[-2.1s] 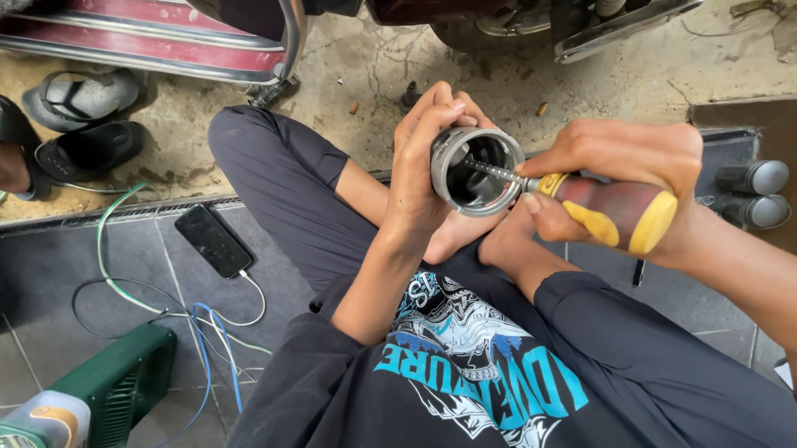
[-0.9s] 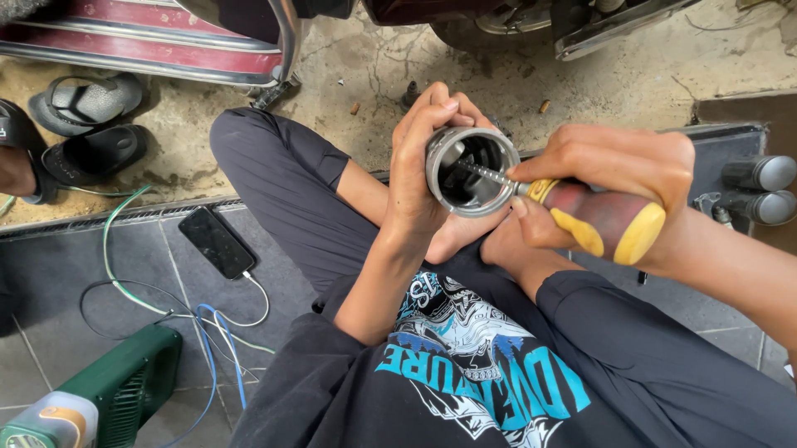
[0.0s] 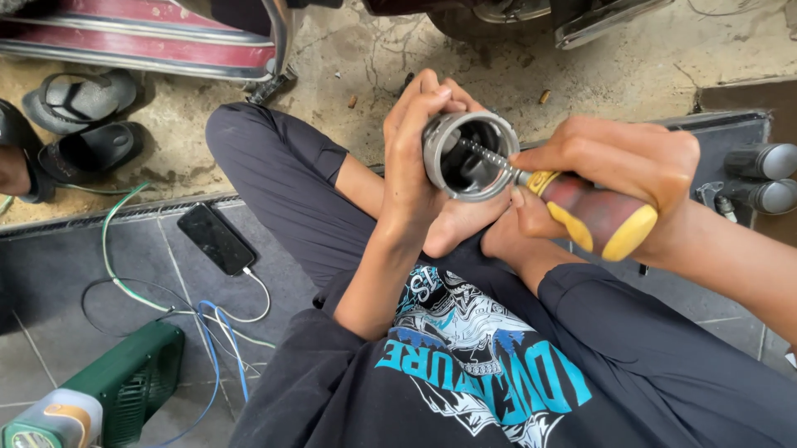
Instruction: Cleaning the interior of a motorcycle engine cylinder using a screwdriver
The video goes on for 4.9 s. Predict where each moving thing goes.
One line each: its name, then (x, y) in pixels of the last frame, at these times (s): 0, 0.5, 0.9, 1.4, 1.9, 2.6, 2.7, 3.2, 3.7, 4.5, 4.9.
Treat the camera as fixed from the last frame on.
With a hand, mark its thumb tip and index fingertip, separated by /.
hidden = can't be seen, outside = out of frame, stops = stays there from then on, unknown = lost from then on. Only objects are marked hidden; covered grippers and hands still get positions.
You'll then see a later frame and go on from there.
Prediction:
hollow metal piston: (471, 154) (468, 162) (469, 161) (469, 153) (467, 158) (467, 149) (461, 152) (461, 146) (463, 146) (454, 148) (458, 150)
screwdriver with red and yellow handle: (560, 193) (566, 190) (571, 189) (562, 185) (564, 190) (559, 179) (556, 179) (553, 172) (547, 178) (544, 173) (546, 181)
left hand: (453, 95)/(443, 128) (449, 93)/(431, 126) (451, 94)/(439, 127) (450, 92)/(441, 123) (446, 95)/(435, 125) (450, 93)/(442, 119) (447, 91)/(439, 119) (441, 86)/(438, 112) (443, 88)/(437, 116) (436, 89)/(433, 118) (441, 87)/(441, 119)
right hand: (517, 180)/(519, 168) (515, 183)/(519, 162) (514, 186)/(516, 166) (514, 184)/(519, 160) (511, 191)/(514, 163) (510, 176)/(517, 157) (506, 174)/(511, 155) (499, 172)/(507, 150) (500, 181)/(509, 155) (496, 176)/(504, 154) (504, 173)/(507, 161)

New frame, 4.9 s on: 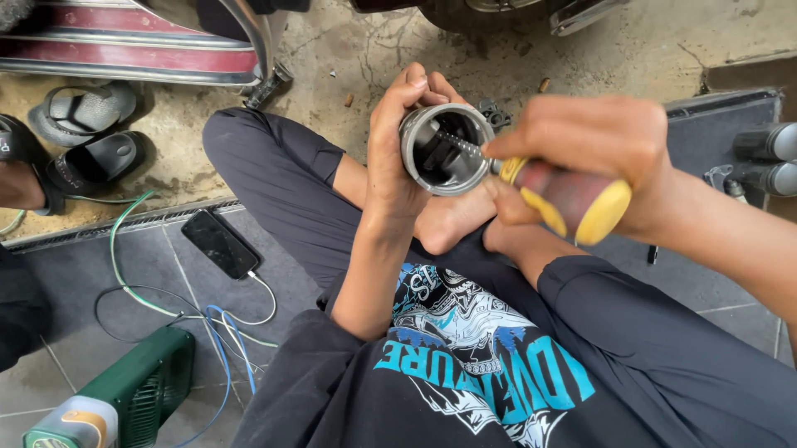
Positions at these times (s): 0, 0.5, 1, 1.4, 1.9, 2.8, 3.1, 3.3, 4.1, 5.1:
screwdriver with red and yellow handle: (536, 177) (542, 162) (542, 164) (542, 163) (554, 159) (548, 164) (553, 167) (557, 173) (557, 160) (545, 153)
right hand: (492, 170)/(495, 158) (490, 158)/(498, 144) (495, 159)/(497, 148) (492, 170)/(500, 150) (500, 156)/(509, 142) (494, 169)/(501, 145) (498, 165)/(506, 141) (496, 170)/(504, 148) stops

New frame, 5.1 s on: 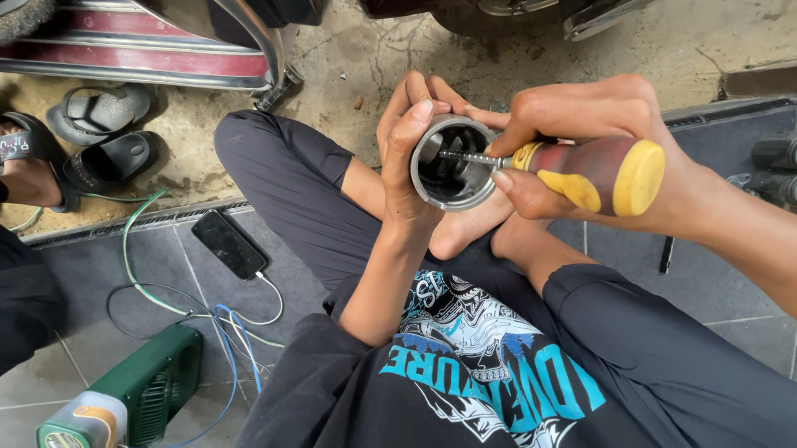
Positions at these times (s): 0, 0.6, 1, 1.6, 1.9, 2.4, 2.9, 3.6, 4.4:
screwdriver with red and yellow handle: (552, 165) (547, 170) (547, 170) (550, 185) (543, 167) (541, 178) (536, 178) (539, 179) (516, 211)
left hand: (428, 108)/(436, 129) (425, 114)/(426, 133) (426, 110)/(427, 132) (429, 99)/(431, 130) (420, 101)/(425, 129) (421, 99)/(420, 127) (421, 107)/(420, 132) (411, 105)/(422, 123) (413, 107)/(419, 127)
right hand: (496, 174)/(506, 162) (500, 176)/(503, 160) (499, 179)/(499, 162) (496, 188)/(511, 174) (491, 173)/(501, 156) (485, 181)/(498, 163) (486, 180)/(495, 162) (476, 185)/(489, 161) (472, 215)/(484, 197)

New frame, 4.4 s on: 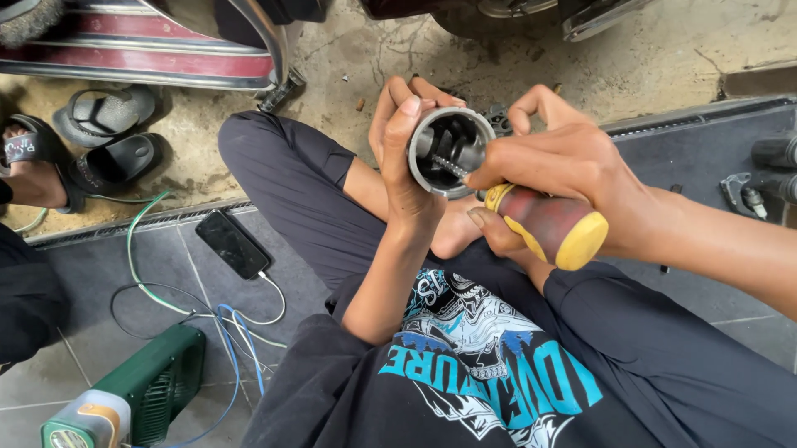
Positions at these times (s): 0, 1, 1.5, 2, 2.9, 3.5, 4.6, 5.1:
hollow metal piston: (451, 152) (452, 149) (450, 155) (447, 153) (427, 121) (384, 117) (376, 105) (385, 120)
screwdriver with red and yellow handle: (517, 208) (522, 187) (519, 185) (517, 188) (697, 153) (661, 134) (588, 148) (577, 150)
left hand: (417, 107)/(423, 128) (417, 106)/(424, 129) (414, 108)/(421, 129) (413, 109)/(419, 129) (400, 86)/(424, 86) (397, 124)/(367, 95) (373, 117)/(367, 89) (396, 121)/(375, 100)
right hand: (474, 212)/(486, 194) (486, 171)/(487, 169) (491, 171)/(485, 168) (509, 158)/(483, 177) (661, 176)/(647, 130) (662, 119)/(646, 129) (582, 143)/(579, 147) (569, 142)/(564, 149)

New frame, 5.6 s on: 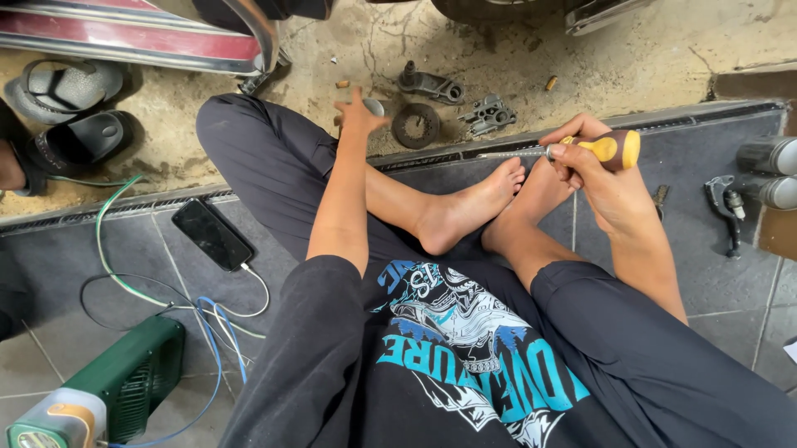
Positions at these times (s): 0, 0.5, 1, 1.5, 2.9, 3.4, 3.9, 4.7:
hollow metal piston: (372, 109) (400, 111) (466, 162) (467, 203) (488, 231) (494, 228) stops
screwdriver with red and yellow handle: (563, 152) (587, 116) (705, 177) (668, 259) (614, 301) (607, 287) (602, 272) (605, 283)
left hand: (390, 117)/(361, 89) (405, 124)/(378, 95) (504, 213)/(498, 121) (532, 216)/(471, 150) (536, 237)/(502, 178) (536, 224)/(501, 182) (530, 220)/(499, 185) (529, 209)/(501, 187)
right hand: (554, 146)/(549, 148) (600, 118)/(580, 104) (787, 197)/(713, 152) (729, 340)/(672, 268) (590, 346)/(548, 283) (581, 317)/(539, 268) (586, 316)/(541, 264) (576, 312)/(542, 260)

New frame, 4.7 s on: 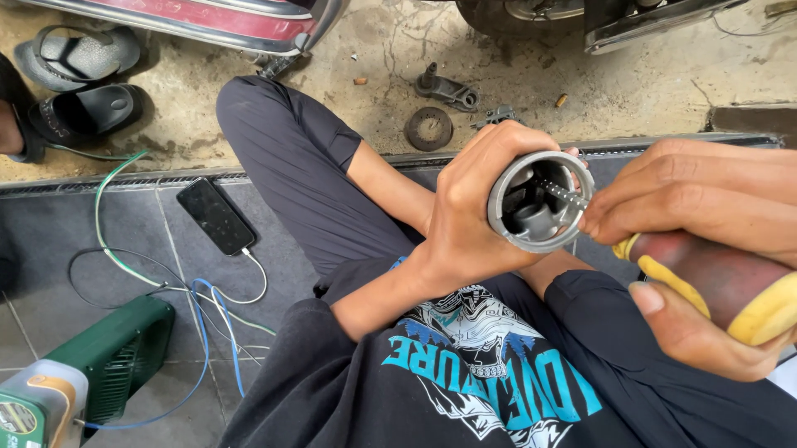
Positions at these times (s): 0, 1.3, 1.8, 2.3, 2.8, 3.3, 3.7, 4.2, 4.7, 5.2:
hollow metal piston: (540, 202) (539, 205) (529, 198) (523, 200) (514, 183) (513, 186) (506, 188) (517, 190) (512, 194) (499, 176)
screwdriver with red and yellow handle: (666, 256) (669, 238) (655, 219) (648, 233) (629, 211) (634, 214) (621, 201) (630, 234) (619, 239) (589, 221)
left hand: (581, 189)/(558, 163) (579, 188)/(554, 164) (571, 186)/(545, 160) (574, 178)/(536, 164) (555, 184)/(521, 145) (559, 185)/(519, 146) (539, 179)/(514, 145) (559, 178)/(528, 149) (564, 175)/(525, 148) (546, 189)/(508, 134)
right hand: (636, 283)/(598, 235) (652, 271)/(601, 231) (644, 245)/(596, 215) (633, 255)/(586, 219) (595, 224)/(577, 200) (604, 213)/(578, 202) (596, 208)/(570, 196) (604, 222)/(578, 210) (587, 245)/(572, 224) (553, 214)/(565, 183)

